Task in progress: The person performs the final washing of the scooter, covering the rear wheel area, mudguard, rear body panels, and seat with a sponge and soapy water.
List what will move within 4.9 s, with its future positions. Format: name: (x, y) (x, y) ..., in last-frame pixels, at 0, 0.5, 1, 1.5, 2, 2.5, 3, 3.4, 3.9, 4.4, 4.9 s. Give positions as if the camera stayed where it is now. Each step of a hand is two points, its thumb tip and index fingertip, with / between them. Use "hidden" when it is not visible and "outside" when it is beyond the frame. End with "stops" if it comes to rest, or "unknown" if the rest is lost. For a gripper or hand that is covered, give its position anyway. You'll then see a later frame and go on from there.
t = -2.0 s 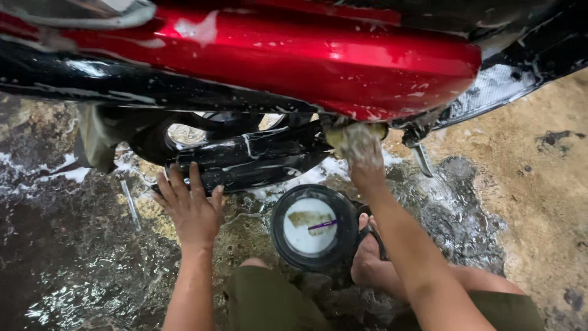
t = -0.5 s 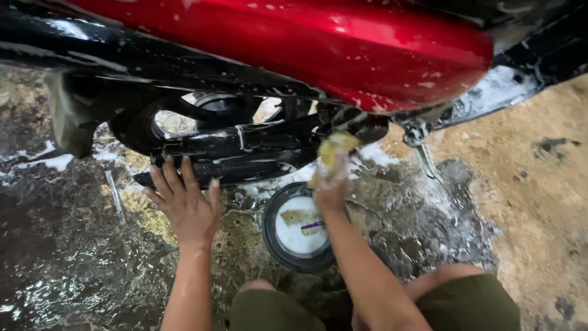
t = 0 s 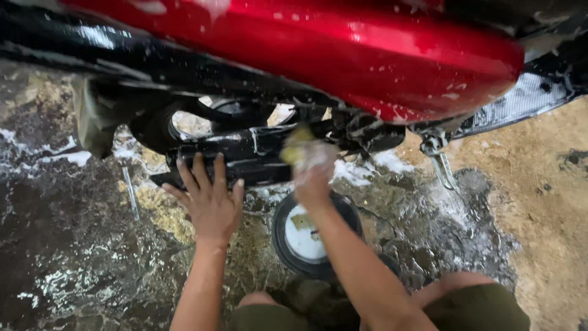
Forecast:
yellow soapy sponge: (303, 147) (355, 167) (361, 159) (369, 156) (360, 159) (351, 155) (366, 157) (357, 158) (368, 159) (342, 151) (344, 153)
left hand: (243, 183)/(219, 158) (243, 188)/(220, 160) (276, 182)/(265, 147) (295, 181)/(306, 146) (300, 180)/(304, 147) (299, 183)/(304, 147) (297, 182)/(304, 147) (299, 184)/(304, 148) (299, 184)/(304, 148) (301, 186)/(305, 149) (276, 197)/(274, 155)
right hand: (301, 166)/(314, 154) (373, 185)/(376, 175) (364, 167)/(371, 169) (356, 166)/(364, 172) (354, 177)/(364, 170) (350, 178)/(364, 168) (359, 175)/(360, 169) (360, 175)/(368, 167) (361, 181)/(369, 168) (338, 175)/(346, 167) (333, 173)/(348, 168)

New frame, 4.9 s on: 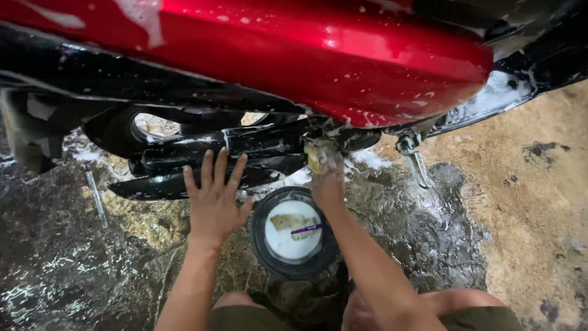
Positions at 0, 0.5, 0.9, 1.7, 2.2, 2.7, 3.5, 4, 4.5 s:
yellow soapy sponge: (321, 155) (307, 147) (263, 153) (218, 167) (172, 172) (205, 171) (206, 164) (240, 164) (148, 153)
left hand: (251, 206)/(246, 162) (224, 199)/(200, 159) (219, 206)/(189, 158) (191, 216)/(151, 165) (185, 214)/(138, 167) (182, 212)/(137, 167) (180, 216)/(138, 167) (181, 215)/(136, 168) (189, 208)/(136, 170)
right hand: (310, 176)/(325, 170) (303, 163)/(309, 155) (261, 176)/(267, 159) (225, 200)/(228, 182) (162, 205)/(170, 186) (193, 203)/(199, 172) (191, 202)/(195, 166) (241, 187)/(239, 163) (153, 179)/(156, 151)

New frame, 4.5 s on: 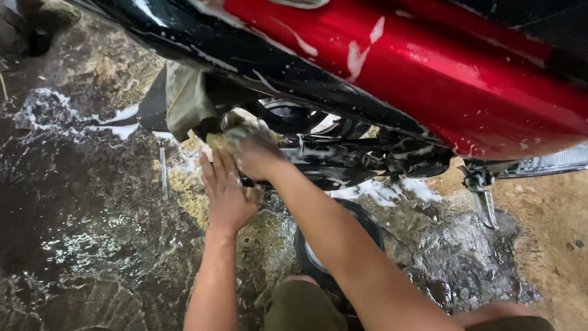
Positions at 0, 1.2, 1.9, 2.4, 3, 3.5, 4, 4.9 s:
yellow soapy sponge: (235, 141) (379, 127) (330, 146) (257, 118) (269, 74) (378, 104) (258, 5) outside
left hand: (262, 195)/(228, 153) (291, 181)/(269, 147) (290, 186)/(270, 151) (290, 186)/(272, 152) (295, 200)/(279, 154) (274, 197)/(271, 162) (48, 73)/(27, 53) unknown
right hand: (235, 164)/(240, 140) (396, 129)/(398, 118) (311, 145)/(316, 129) (258, 145)/(254, 125) (259, 141)/(234, 96) (352, 158)/(373, 121) (231, 65)/outside outside

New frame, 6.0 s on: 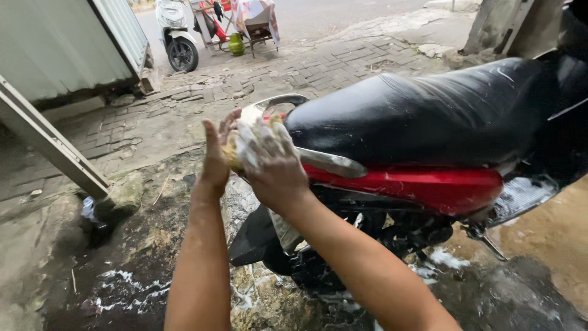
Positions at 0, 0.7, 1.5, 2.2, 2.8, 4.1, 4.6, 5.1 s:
yellow soapy sponge: (252, 140) (282, 144) (389, 227) (269, 281) (252, 240) (253, 232) (251, 255) (237, 253)
left hand: (202, 131)/(240, 116) (247, 144)/(260, 128) (258, 213)/(233, 189) (260, 241)/(255, 226) (235, 261)/(234, 250) (325, 255)/(309, 217) (326, 278)/(309, 239) (317, 283)/(305, 246)
right hand: (245, 170)/(239, 149) (276, 178)/(269, 158) (374, 247)/(373, 234) (279, 300)/(268, 284) (243, 257)/(246, 246) (253, 249)/(246, 236) (262, 270)/(245, 255) (263, 246)/(252, 234)

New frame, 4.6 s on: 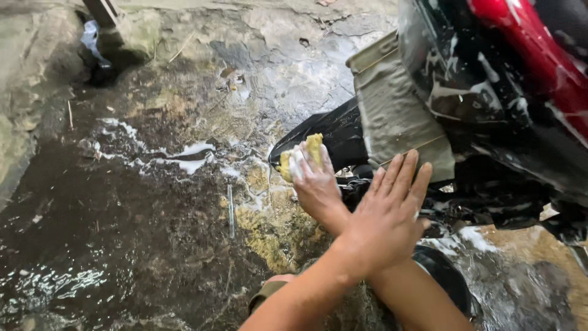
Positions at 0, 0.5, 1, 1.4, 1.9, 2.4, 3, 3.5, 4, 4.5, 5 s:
yellow soapy sponge: (302, 157) (287, 149) (320, 160) (301, 152) (359, 187) (346, 185) (385, 186) (419, 187) (413, 191) (514, 205) (497, 203)
left hand: (425, 226)/(429, 169) (421, 231)/(422, 177) (274, 192)/(273, 159) (280, 198)/(275, 165) (284, 200)/(272, 168) (343, 208)/(330, 200) (376, 207)/(360, 180) (395, 214)/(384, 189) (409, 236)/(399, 193) (397, 243)/(419, 214) (393, 244)/(417, 213)
right hand: (311, 180)/(295, 154) (326, 152)/(316, 132) (323, 185)/(313, 163) (298, 179)/(292, 160) (367, 204)/(360, 187) (344, 192)/(347, 186) (358, 195)/(358, 194) (416, 202)/(422, 196) (420, 202)/(420, 198) (499, 200)/(500, 205) (494, 214)/(494, 208)

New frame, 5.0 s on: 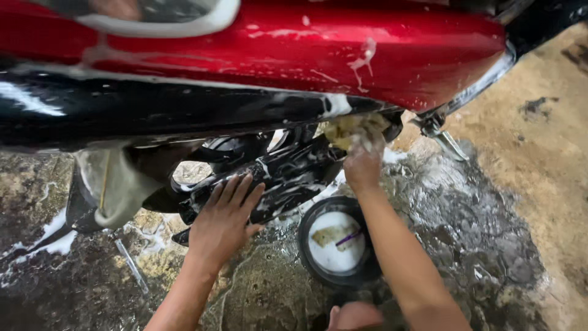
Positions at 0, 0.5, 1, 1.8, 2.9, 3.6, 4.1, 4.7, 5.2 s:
yellow soapy sponge: (354, 131) (350, 143) (325, 157) (339, 162) (269, 186) (389, 133) (381, 173) (378, 163) (376, 158)
left hand: (259, 239)/(264, 195) (264, 236)/(267, 187) (291, 218)/(289, 169) (292, 222)/(286, 171) (278, 227)/(243, 177) (273, 228)/(250, 182) (278, 230)/(267, 177) (337, 191)/(355, 146) (337, 189)/(357, 168)
right hand: (355, 145)/(354, 137) (348, 162)/(349, 155) (332, 173)/(328, 163) (336, 178)/(345, 162) (282, 204)/(264, 188) (376, 137)/(388, 122) (381, 187)/(380, 179) (371, 170)/(382, 158) (373, 165)/(383, 163)

